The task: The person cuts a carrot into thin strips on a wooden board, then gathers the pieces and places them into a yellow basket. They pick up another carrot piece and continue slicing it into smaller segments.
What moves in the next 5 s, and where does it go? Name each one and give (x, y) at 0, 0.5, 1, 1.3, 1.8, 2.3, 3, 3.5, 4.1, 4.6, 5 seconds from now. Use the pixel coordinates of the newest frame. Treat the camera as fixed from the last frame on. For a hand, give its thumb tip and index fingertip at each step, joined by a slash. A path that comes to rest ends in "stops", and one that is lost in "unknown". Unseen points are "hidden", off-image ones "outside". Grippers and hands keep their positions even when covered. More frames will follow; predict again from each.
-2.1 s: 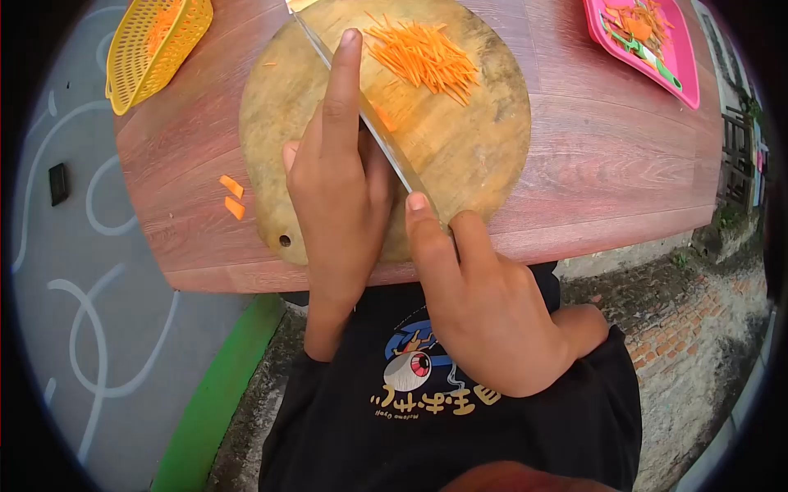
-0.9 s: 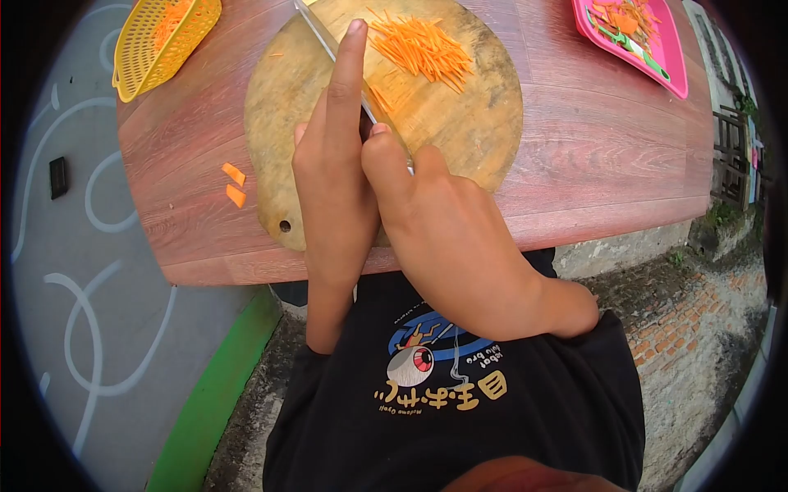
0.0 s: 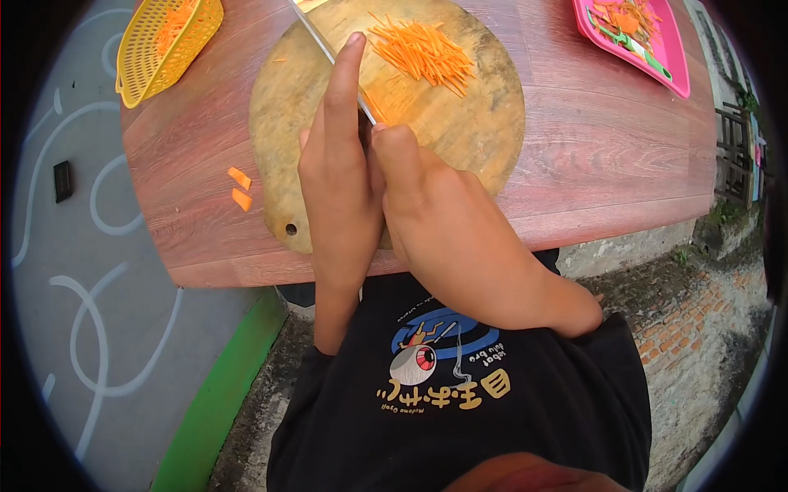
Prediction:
large steel kitchen knife: (359, 101) (357, 96) (435, 88) (431, 76) (433, 116) (452, 125) (456, 140) (459, 134) (448, 132) (413, 134) (381, 120)
carrot piece cut into strips: (372, 107) (375, 108) (388, 58) (388, 58) (408, 87) (408, 95) (388, 60) hidden hidden hidden hidden
left hand: (389, 128)/(350, 44) (375, 124)/(334, 49) (375, 110)/(351, 38) (319, 102)/(283, 53) (383, 88)/(374, 9) (419, 105)/(483, 33) (424, 53)/outside (422, 43)/outside (379, 38)/outside (152, 121)/(146, 88) (233, 196)/(193, 159)
right hand: (393, 192)/(391, 164) (386, 190)/(384, 149) (468, 139)/(470, 93) (490, 158)/(484, 117) (493, 163)/(464, 137) (500, 166)/(466, 151) (506, 177)/(470, 161) (505, 175)/(483, 157) (505, 179)/(472, 157) (497, 182)/(450, 161) (482, 159)/(443, 138)

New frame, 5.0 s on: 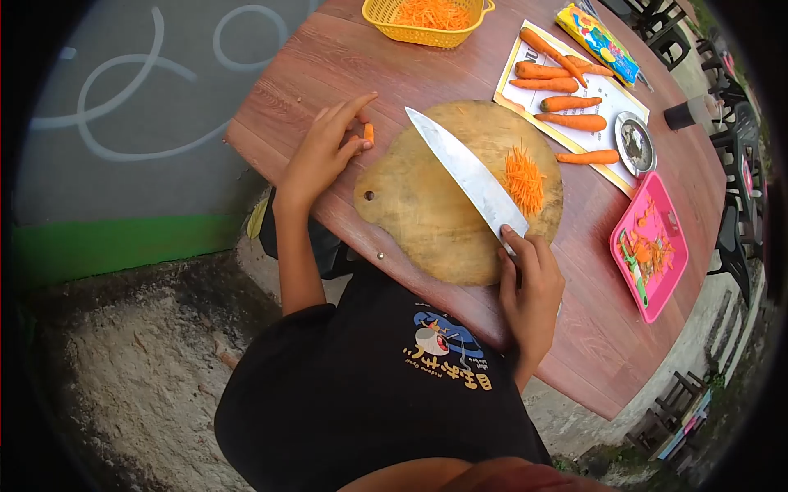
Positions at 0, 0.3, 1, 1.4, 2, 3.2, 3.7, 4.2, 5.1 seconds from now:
large steel kitchen knife: (485, 196) (488, 190) (505, 209) (485, 214) (477, 204) (472, 193) (470, 196) (467, 188) (466, 182)
small carrot slice: (368, 133) (380, 132) (463, 191) (464, 193) hidden hidden (474, 194) (473, 188) (474, 186)
left hand: (364, 141)/(374, 97) (377, 135)/(379, 84) (457, 184)/(482, 134) (457, 189)/(487, 149) (463, 192)/(489, 156) (463, 205)/(487, 152) (454, 209)/(478, 147) (449, 205)/(474, 143) (457, 199)/(473, 138)
right hand: (509, 257)/(505, 230) (508, 253)/(508, 225) (493, 247)/(513, 216) (482, 242)/(493, 220) (467, 249)/(479, 229) (454, 243)/(468, 214) (457, 260)/(462, 224) (450, 247)/(458, 218) (447, 243)/(457, 216)

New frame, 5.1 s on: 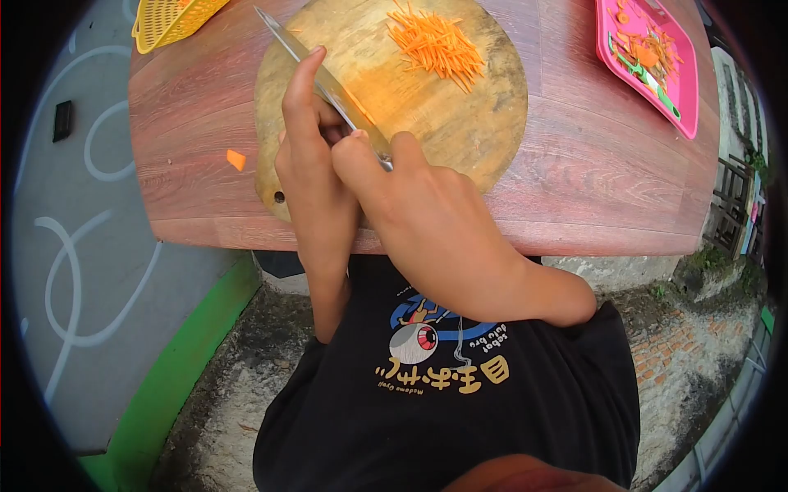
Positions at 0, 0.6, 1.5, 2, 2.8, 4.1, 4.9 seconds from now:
large steel kitchen knife: (345, 108) (346, 114) (380, 106) (398, 124) (426, 142) (512, 118) (490, 203)
small carrot slice: (357, 105) (361, 116) (393, 84) (406, 91) hidden hidden hidden
left hand: (358, 131)/(310, 52) (356, 128)/(306, 60) (333, 112)/(263, 75) (375, 87)/(432, 15) (382, 114)/(420, 29) (215, 180)/(192, 160) (227, 175)/(199, 159)
right hand: (380, 196)/(364, 159) (377, 207)/(366, 168) (428, 183)/(397, 152) (457, 174)/(425, 155) (495, 181)/(458, 168) (543, 143)/(523, 106) (550, 212)/(512, 185)

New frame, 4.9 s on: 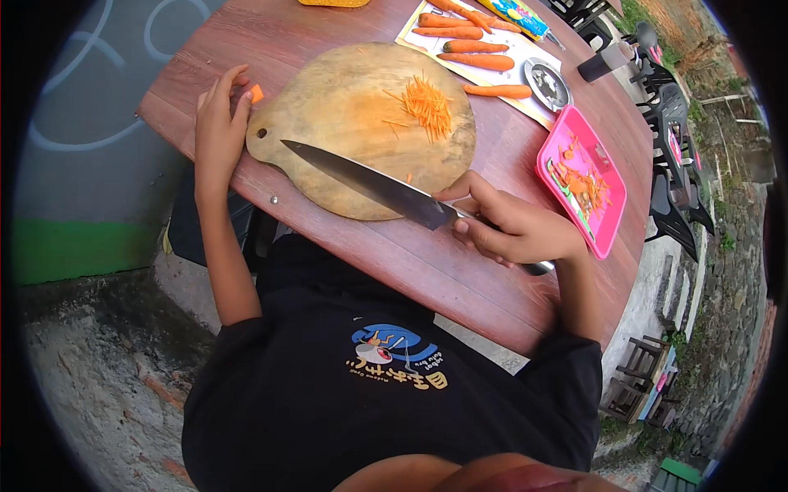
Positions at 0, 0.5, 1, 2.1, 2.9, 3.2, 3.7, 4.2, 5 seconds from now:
large steel kitchen knife: (416, 205) (433, 170) (430, 148) (396, 181) (419, 215) (417, 201) (449, 143) (404, 133) (396, 136)
small carrot slice: (256, 93) (256, 93) (256, 93) (284, 59) (334, 88) (331, 102) (348, 111) (366, 124) (375, 118)
left hand: (246, 95)/(244, 67) (246, 95)/(247, 68) (251, 97)/(247, 61) (289, 62)/(293, 54) (326, 83)/(324, 78) (332, 102)/(338, 79) (340, 119)/(353, 90) (356, 126)/(365, 100) (375, 130)/(382, 70)
right hand: (461, 228)/(438, 200) (465, 190)/(450, 167) (467, 176)/(455, 150) (449, 202)/(427, 177) (472, 236)/(440, 206) (471, 232)/(440, 200) (484, 206)/(470, 157) (406, 169)/(429, 130) (392, 178)/(401, 146)

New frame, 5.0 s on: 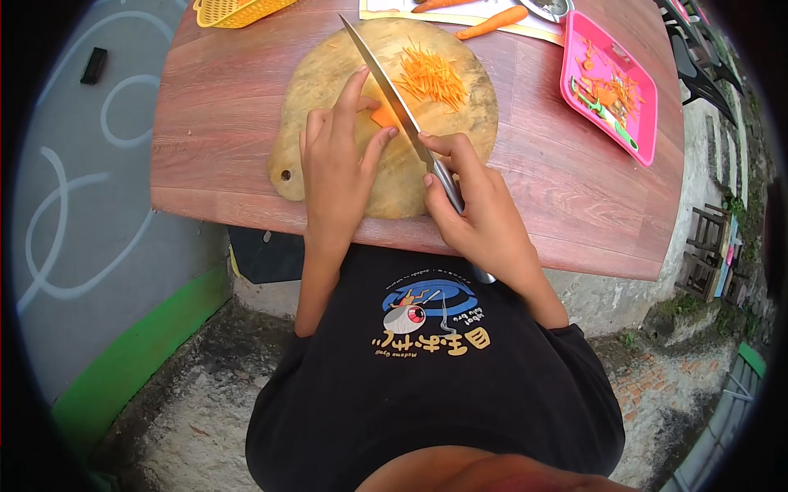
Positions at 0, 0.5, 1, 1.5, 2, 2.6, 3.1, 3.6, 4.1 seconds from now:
large steel kitchen knife: (416, 139) (403, 130) (401, 137) (401, 140) (393, 128) (385, 119) (388, 114) (402, 125) (402, 130)
left hand: (391, 130)/(367, 71) (389, 127)/(373, 70) (380, 128)/(356, 71) (385, 128)/(361, 70) (389, 130)/(356, 71) (390, 135)/(351, 70) (389, 139)/(350, 71) (380, 138)/(340, 74) (368, 132)/(337, 69)
right hand: (431, 183)/(426, 147) (429, 183)/(414, 144) (435, 201)/(422, 166) (439, 209)/(417, 168) (427, 197)/(409, 160) (413, 182)/(393, 149) (398, 177)/(391, 138) (388, 189)/(394, 99) (394, 187)/(398, 94)

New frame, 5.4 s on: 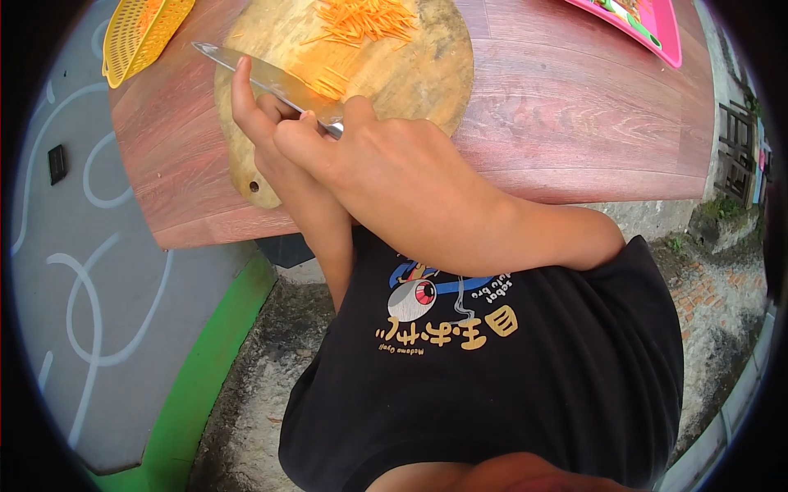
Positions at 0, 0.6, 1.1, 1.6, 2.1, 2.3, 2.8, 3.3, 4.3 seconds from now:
large steel kitchen knife: (305, 101) (301, 103) (293, 103) (297, 103) (299, 101) (296, 100) (329, 87) (316, 108) (308, 94)
small carrot slice: (326, 87) (326, 89) (319, 85) (313, 82) (309, 88) (307, 91) (302, 98) (299, 100) (292, 103)
right hand: (350, 196)/(289, 88) (334, 178)/(311, 138) (356, 168)/(329, 136) (327, 137)/(321, 118) (314, 125)/(305, 94) (320, 126)/(313, 93) (353, 114)/(351, 83) (344, 132)/(335, 106) (324, 114)/(321, 86)

